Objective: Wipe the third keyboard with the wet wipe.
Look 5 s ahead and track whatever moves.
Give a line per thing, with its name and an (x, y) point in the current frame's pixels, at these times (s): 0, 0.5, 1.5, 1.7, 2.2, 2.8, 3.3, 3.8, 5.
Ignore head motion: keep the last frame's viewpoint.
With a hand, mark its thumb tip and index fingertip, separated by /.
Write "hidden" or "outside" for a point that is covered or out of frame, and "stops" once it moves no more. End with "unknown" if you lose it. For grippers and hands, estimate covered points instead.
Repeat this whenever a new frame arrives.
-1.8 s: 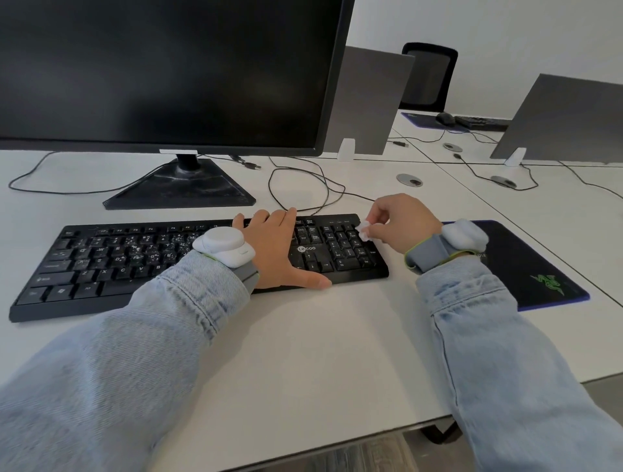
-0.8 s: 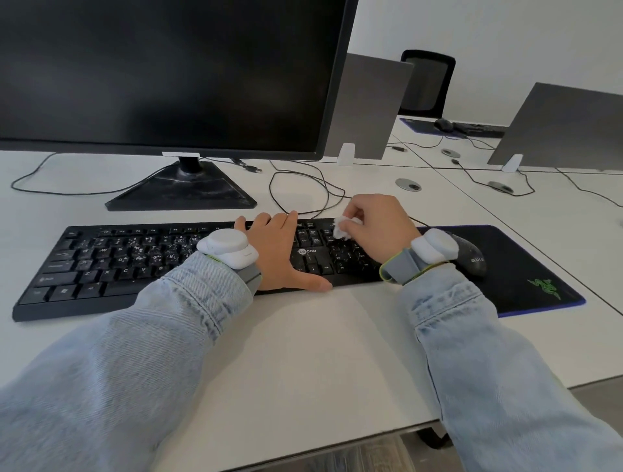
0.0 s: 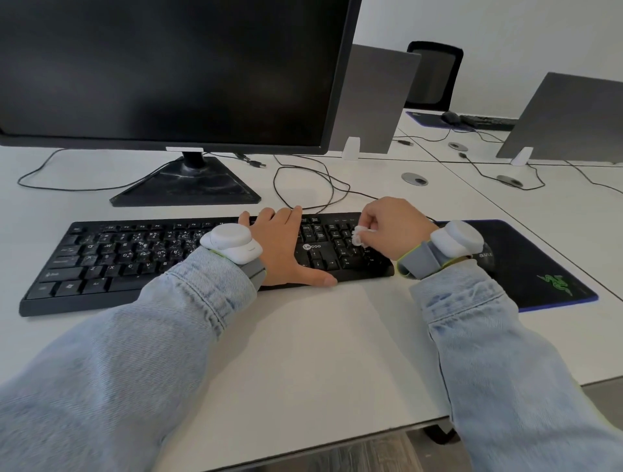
white wet wipe: (359, 236) (338, 241) (354, 246) (356, 237) (345, 244) (371, 260) (371, 253) (318, 217) (300, 217)
left hand: (338, 281)/(299, 205) (336, 280)/(300, 205) (338, 279)/(300, 206) (337, 280)/(300, 205) (336, 277)/(300, 205) (337, 278)/(299, 207) (336, 278)/(299, 207) (327, 278)/(292, 197) (262, 291)/(237, 198)
right hand: (356, 230)/(363, 234) (335, 233)/(341, 236) (353, 240)/(360, 242) (360, 226)/(362, 231) (355, 236)/(359, 238) (380, 256)/(382, 261) (380, 247)/(382, 250) (326, 206)/(327, 211) (307, 207)/(309, 207)

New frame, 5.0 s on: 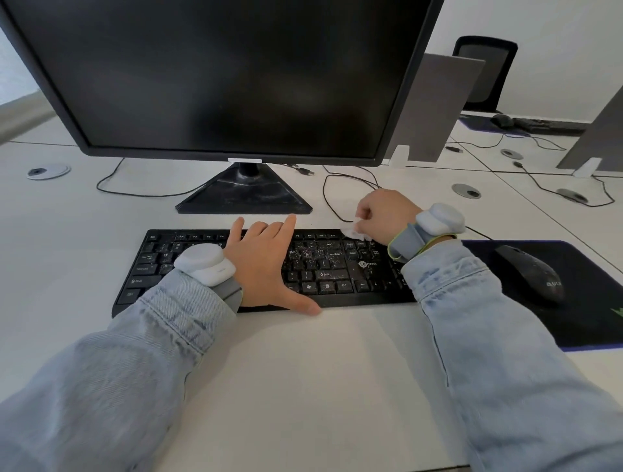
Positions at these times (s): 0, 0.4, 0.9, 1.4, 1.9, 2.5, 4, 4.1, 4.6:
white wet wipe: (353, 232) (329, 231) (247, 232) (144, 234) (140, 241) (152, 236) (252, 233) (264, 233) (309, 235)
left hand: (321, 308)/(295, 212) (234, 277)/(197, 213) (185, 300)/(146, 233) (176, 311)/(121, 240) (182, 315)/(125, 239) (191, 313)/(137, 243) (251, 313)/(208, 221) (254, 313)/(211, 219) (318, 314)/(275, 219)
right hand: (361, 221)/(363, 222) (336, 221)/(337, 224) (257, 217)/(257, 224) (146, 221)/(146, 223) (134, 230)/(139, 232) (157, 224)/(161, 228) (262, 227)/(268, 237) (273, 227)/(279, 238) (320, 229)/(326, 241)

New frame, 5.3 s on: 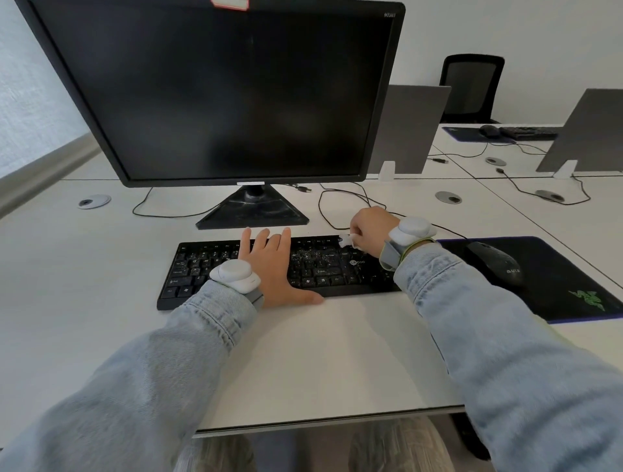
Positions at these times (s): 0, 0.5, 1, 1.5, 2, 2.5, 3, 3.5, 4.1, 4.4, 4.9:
white wet wipe: (347, 240) (307, 237) (284, 240) (257, 238) (251, 241) (262, 241) (225, 243) (208, 243) (274, 220) (347, 223) (333, 237)
left hand: (326, 297)/(286, 229) (285, 297)/(258, 225) (287, 296)/(261, 225) (261, 287)/(237, 222) (253, 292)/(229, 228) (247, 287)/(223, 227) (210, 282)/(186, 229) (182, 298)/(169, 234) (200, 293)/(187, 222) (278, 303)/(259, 219) (337, 296)/(315, 219)
right hand: (356, 234)/(360, 242) (312, 235)/(314, 238) (289, 235)/(292, 239) (264, 230)/(260, 234) (258, 237)/(261, 241) (271, 236)/(273, 240) (230, 238)/(234, 242) (212, 230)/(213, 236) (281, 218)/(283, 224) (356, 221)/(350, 224) (339, 228)/(337, 231)

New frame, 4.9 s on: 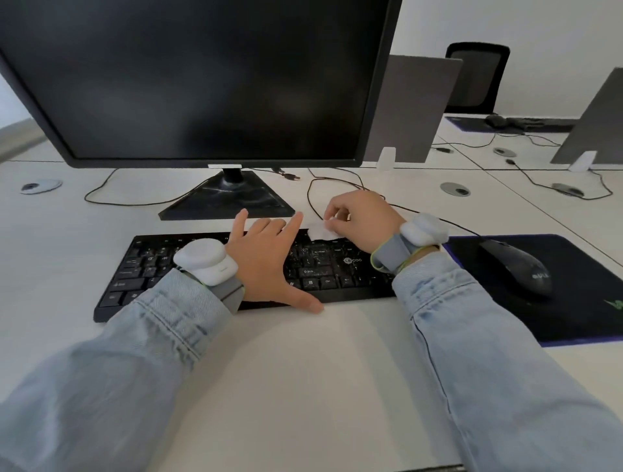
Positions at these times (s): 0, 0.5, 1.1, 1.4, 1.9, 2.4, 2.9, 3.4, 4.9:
white wet wipe: (322, 232) (337, 233) (323, 237) (318, 239) (334, 280) (359, 281) (352, 232) (372, 268) (347, 230)
right hand: (329, 221)/(327, 225) (347, 227)/(343, 229) (335, 228)/(329, 235) (337, 232)/(329, 241) (342, 268)/(347, 278) (375, 280)/(374, 289) (367, 227)/(363, 235) (387, 264)/(385, 271) (356, 222)/(355, 224)

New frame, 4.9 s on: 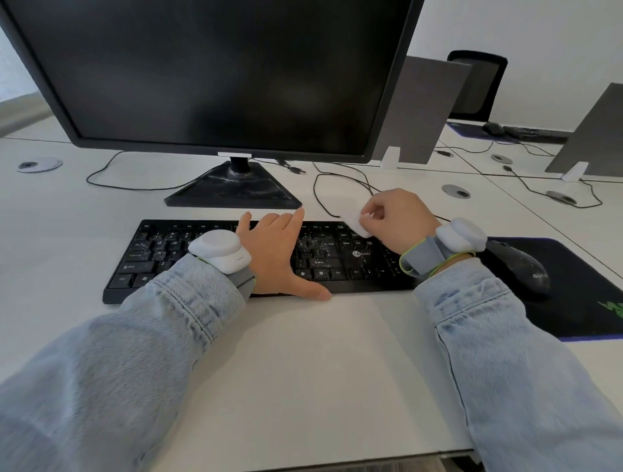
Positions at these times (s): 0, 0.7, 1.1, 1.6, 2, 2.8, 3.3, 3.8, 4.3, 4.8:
white wet wipe: (356, 224) (357, 223) (334, 229) (328, 230) (348, 219) (367, 229) (367, 240) (361, 243) (354, 243) (361, 241)
left hand: (330, 293)/(304, 205) (331, 291)/(303, 206) (331, 290)/(304, 206) (331, 292)/(304, 208) (331, 292)/(304, 210) (332, 290)/(305, 217) stops
right hand: (366, 217)/(363, 218) (369, 224)/(368, 224) (347, 226)/(345, 227) (339, 230)/(338, 230) (357, 215)/(356, 216) (380, 228)/(380, 233) (376, 244)/(380, 245) (371, 242)/(374, 245) (363, 248)/(369, 253) (370, 246)/(367, 243)

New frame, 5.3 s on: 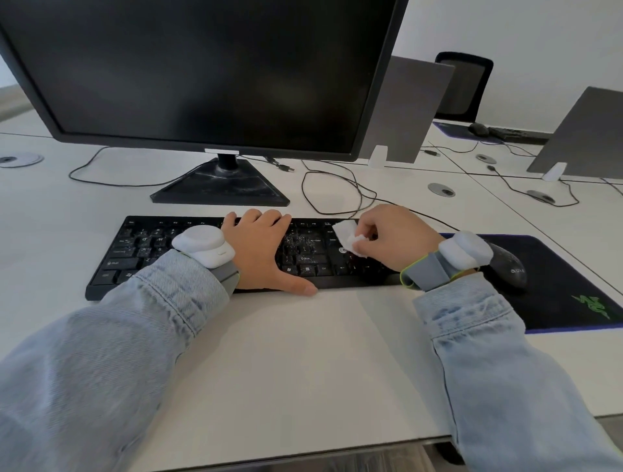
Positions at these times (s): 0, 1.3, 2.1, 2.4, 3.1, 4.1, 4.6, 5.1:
white wet wipe: (349, 236) (313, 270) (311, 226) (301, 214) (304, 224) (311, 221) stops
left hand: (317, 287)/(290, 215) (316, 288)/(288, 211) (231, 294)/(228, 201) (232, 293)/(226, 199) (233, 291)/(227, 200) (238, 291)/(233, 204) stops
right hand: (357, 239)/(362, 244) (315, 277)/(323, 278) (308, 221)/(312, 221) (300, 207)/(303, 210) (300, 228)/(308, 224) (309, 218)/(310, 211) (317, 220)/(315, 207) (312, 219)/(321, 219)

